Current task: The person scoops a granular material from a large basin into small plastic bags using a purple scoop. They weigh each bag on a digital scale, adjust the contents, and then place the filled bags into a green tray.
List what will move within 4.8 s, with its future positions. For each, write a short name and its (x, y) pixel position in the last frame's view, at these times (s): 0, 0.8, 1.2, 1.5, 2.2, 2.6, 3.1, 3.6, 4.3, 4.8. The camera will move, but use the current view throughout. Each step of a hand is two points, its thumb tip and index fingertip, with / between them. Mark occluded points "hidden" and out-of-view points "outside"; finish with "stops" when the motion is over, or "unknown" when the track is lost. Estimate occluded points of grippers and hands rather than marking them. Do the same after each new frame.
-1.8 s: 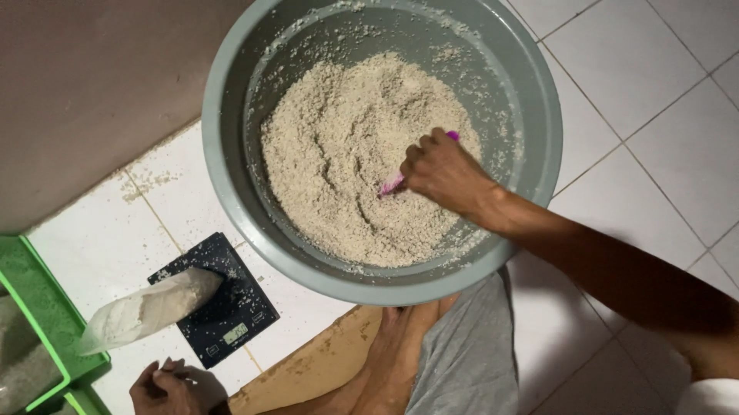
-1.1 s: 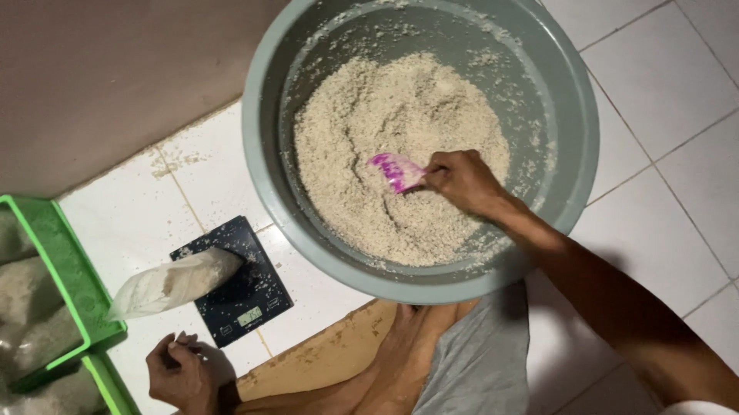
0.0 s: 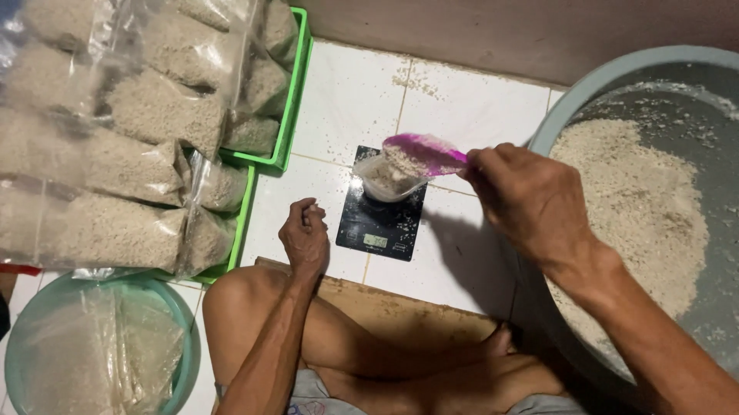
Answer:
purple plastic scoop: (427, 154) (531, 154) (611, 214) (649, 251) (645, 238) (640, 262) stops
clear plastic bag of grain: (390, 178) (390, 178) (390, 178) (390, 178) (390, 178) (390, 178) (390, 178) (397, 179) (437, 243) (449, 293)
left hand: (309, 210)/(318, 202) (309, 209)/(316, 201) (312, 208)/(318, 201) (322, 203)/(326, 196) (315, 206)/(319, 198) (319, 200)/(308, 175) (353, 197)/(349, 164) (376, 164)/(384, 166) (440, 299)/(442, 238) (407, 298)/(413, 279)
right hand: (477, 163)/(483, 175) (550, 194)/(559, 187) (633, 251)/(633, 251) (673, 281)/(677, 278) (597, 244)/(595, 270) (483, 249)/(511, 209) (413, 218)/(445, 167) (430, 183)/(422, 173) (490, 258)/(473, 248) (519, 317)/(503, 308)

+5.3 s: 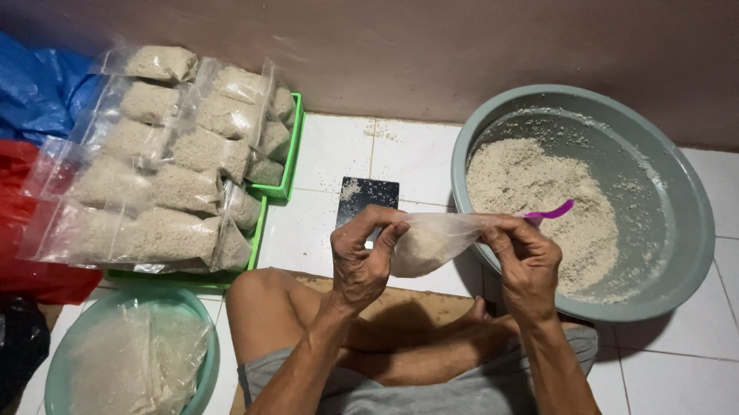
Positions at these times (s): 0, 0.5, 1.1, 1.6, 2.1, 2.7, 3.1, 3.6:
clear plastic bag of grain: (430, 241) (421, 250) (411, 250) (408, 248) (410, 252) (410, 247) (399, 239) (384, 222)
left hand: (403, 221)/(408, 221) (404, 233)/(408, 232) (391, 230)/(392, 233) (386, 227)/(388, 228) (404, 235)/(404, 236) (399, 227)/(400, 227) (382, 219)/(383, 219) (313, 211)/(321, 213)
right hand: (484, 224)/(481, 220) (414, 247)/(418, 234) (420, 245)/(422, 239) (423, 240)/(431, 234) (425, 233)/(426, 235) (441, 229)/(439, 230) (437, 219)/(434, 224) (380, 272)/(398, 236)

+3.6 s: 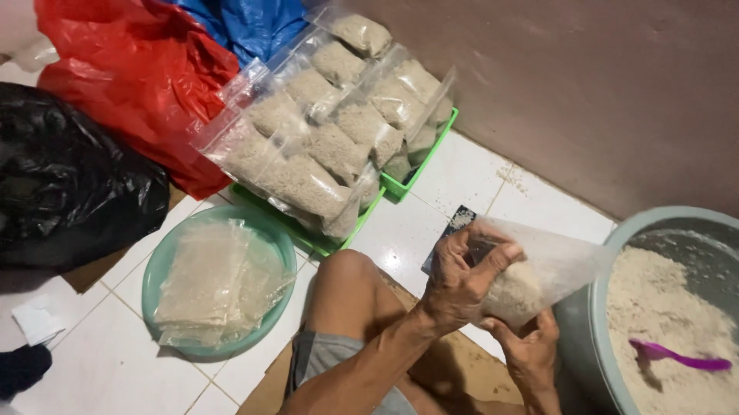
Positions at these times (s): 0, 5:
clear plastic bag of grain: (525, 277) (354, 46)
left hand: (516, 246)/(516, 250) (262, 217)/(195, 175)
right hand: (488, 318)/(516, 292) (461, 341)/(467, 331)

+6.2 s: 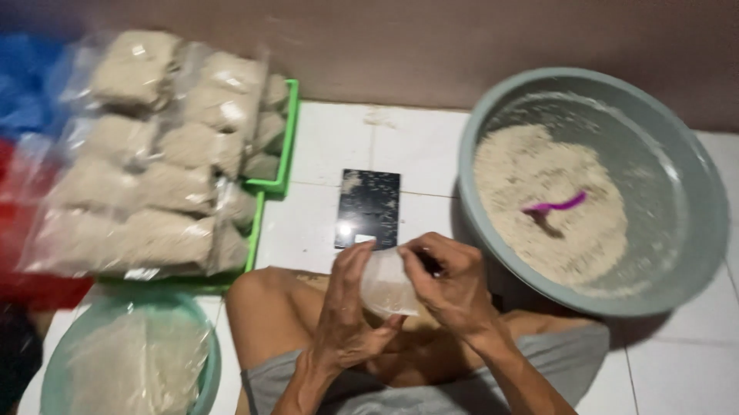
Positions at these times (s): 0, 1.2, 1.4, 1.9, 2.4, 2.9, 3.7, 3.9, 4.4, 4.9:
purple plastic scoop: (553, 205) (532, 208) (553, 204) (615, 268) (554, 265) (552, 220) (577, 256) (581, 256) (613, 216) (614, 160)
clear plastic zip bag: (389, 282) (520, 137) (510, 145) (516, 147) (515, 144) (513, 144) (534, 173) (535, 175) (547, 180) (553, 184)
left hand: (404, 310)/(369, 250) (547, 173)/(513, 117) (537, 176)/(503, 127) (546, 174)/(506, 120) (549, 172)/(509, 117) (545, 171)/(504, 123) (552, 206)/(523, 142) (552, 209)/(524, 144) (555, 221)/(533, 146) (556, 221)/(539, 149)
right hand: (401, 250)/(401, 258) (551, 231)/(548, 219) (565, 223)/(569, 217) (648, 280)/(654, 290) (566, 269)/(568, 285) (579, 240)/(570, 250) (584, 259)/(581, 270) (589, 255)/(582, 264) (654, 231)/(647, 234) (650, 170)/(646, 176)

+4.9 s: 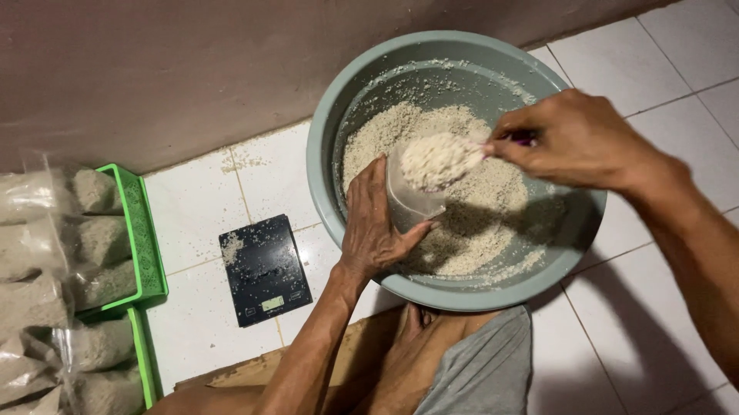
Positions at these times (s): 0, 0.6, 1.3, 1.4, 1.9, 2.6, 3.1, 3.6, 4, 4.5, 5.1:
purple plastic scoop: (446, 159) (411, 171) (466, 172) (456, 177) (433, 197) (474, 151) (422, 157) (404, 174) (438, 148) (474, 189) (437, 213)
clear plastic zip bag: (413, 190) (400, 194) (398, 180) (395, 178) (396, 181) (399, 181) (402, 187) (397, 185) (402, 184) (394, 181) (398, 180)
left hand: (435, 225)/(381, 160) (418, 211)/(372, 158) (419, 206)/(366, 156) (418, 206)/(364, 155) (419, 208)/(366, 158) (423, 210)/(367, 160) (423, 208)/(371, 162) stops
right hand: (488, 153)/(494, 151) (461, 170)/(464, 167) (501, 184)/(505, 187) (489, 190)/(492, 194) (450, 202)/(449, 206) (522, 161)/(523, 163) (466, 155)/(479, 160) (439, 183)/(442, 181) (488, 167)/(492, 152) (508, 194)/(519, 196) (459, 218)/(462, 224)

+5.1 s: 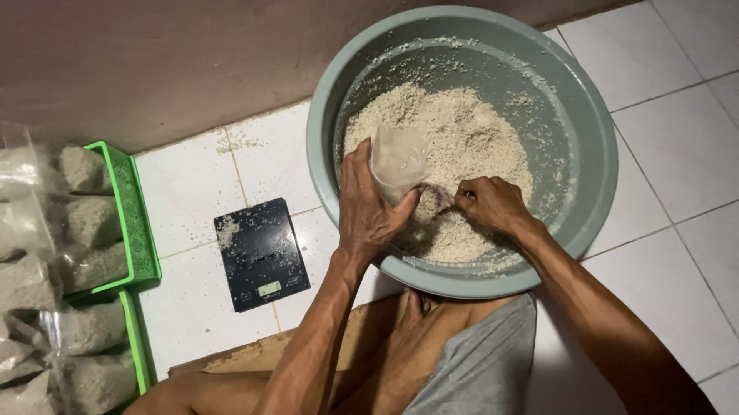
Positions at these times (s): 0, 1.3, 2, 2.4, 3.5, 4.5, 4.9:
purple plastic scoop: (436, 198) (427, 130) (442, 117) (462, 135) (468, 135) (416, 132) (448, 116)
right hand: (459, 203)/(462, 210) (473, 131)/(482, 129) (498, 140)/(508, 136) (495, 148)/(502, 150) (510, 149)/(510, 151) (451, 140)/(481, 153) (498, 140)/(518, 144)

